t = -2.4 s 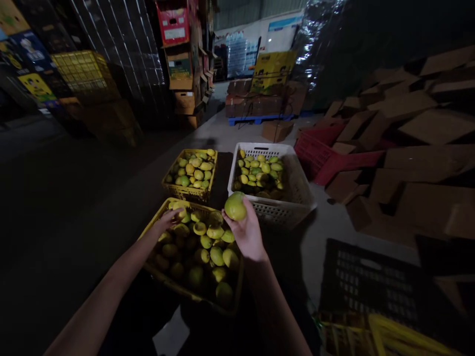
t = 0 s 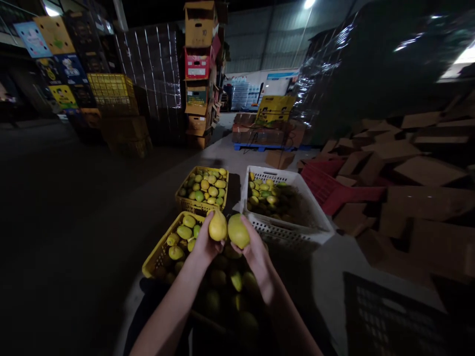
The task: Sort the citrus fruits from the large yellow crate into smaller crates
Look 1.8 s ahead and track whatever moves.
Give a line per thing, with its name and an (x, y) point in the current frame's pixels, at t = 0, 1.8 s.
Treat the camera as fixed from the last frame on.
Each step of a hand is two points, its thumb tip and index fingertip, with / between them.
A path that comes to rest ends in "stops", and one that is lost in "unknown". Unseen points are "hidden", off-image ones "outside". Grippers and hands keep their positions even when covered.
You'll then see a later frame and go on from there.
round green citrus fruit: (238, 230) (250, 230)
right hand: (240, 216)/(238, 221) (255, 215)/(249, 215)

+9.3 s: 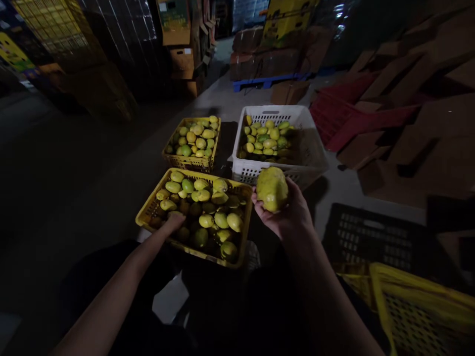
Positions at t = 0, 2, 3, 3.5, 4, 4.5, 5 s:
large bumpy yellow citrus fruit: (272, 189) (223, 170) (218, 169) (215, 172) (213, 174) (211, 176) (217, 174)
right hand: (282, 176)/(264, 178) (210, 175)/(226, 160) (201, 172)/(225, 160) unknown

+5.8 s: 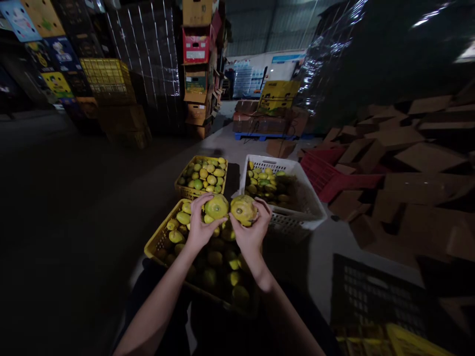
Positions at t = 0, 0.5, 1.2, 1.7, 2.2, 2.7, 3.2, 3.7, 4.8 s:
large bumpy yellow citrus fruit: (243, 210) (244, 205) (235, 208) (230, 218) (233, 218) (236, 219) (237, 220) (230, 224) (238, 225)
yellow-green oval citrus fruit: (216, 207) (216, 204) (212, 214) (209, 216) (199, 213) (203, 214) (205, 214) (203, 212) (212, 216)
left hand: (226, 217)/(210, 199) (219, 216)/(208, 195) (207, 204)/(211, 205) (200, 203)/(210, 203) (193, 205)/(201, 203) (197, 204)/(205, 199) (199, 208)/(205, 201) (197, 203)/(206, 200) (208, 208)/(209, 207)
right hand: (233, 212)/(251, 203) (232, 218)/(249, 197) (244, 206)/(239, 205) (234, 207)/(226, 205) unknown

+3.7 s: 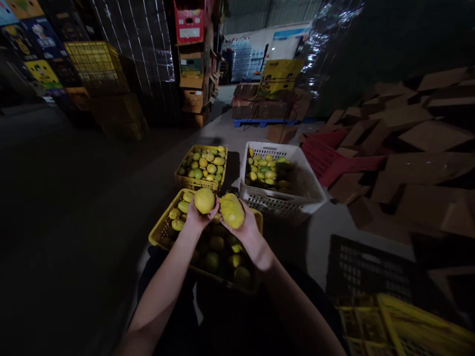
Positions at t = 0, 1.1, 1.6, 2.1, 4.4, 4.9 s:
large bumpy yellow citrus fruit: (232, 211) (240, 211) (239, 213) (241, 213) (234, 244) (243, 205)
yellow-green oval citrus fruit: (205, 201) (214, 204) (215, 205) (212, 205) (201, 242) (204, 197)
left hand: (198, 192)/(207, 189) (209, 196)/(210, 195) (210, 197)/(215, 197) (205, 198)/(213, 199) (198, 227)/(204, 229) (200, 191)/(204, 190)
right hand: (235, 197)/(232, 199) (241, 197)/(236, 201) (243, 201)/(239, 204) (243, 207)/(244, 205) (242, 238)/(244, 229) (244, 195)/(238, 202)

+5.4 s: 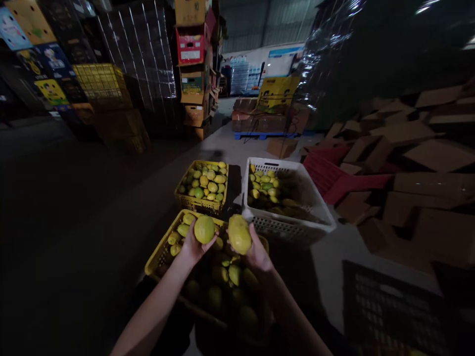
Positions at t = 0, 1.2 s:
large bumpy yellow citrus fruit: (239, 234) (245, 258)
yellow-green oval citrus fruit: (204, 229) (206, 243)
left hand: (197, 220)/(207, 218) (207, 221)/(214, 235)
right hand: (245, 222)/(235, 224) (263, 273)/(235, 247)

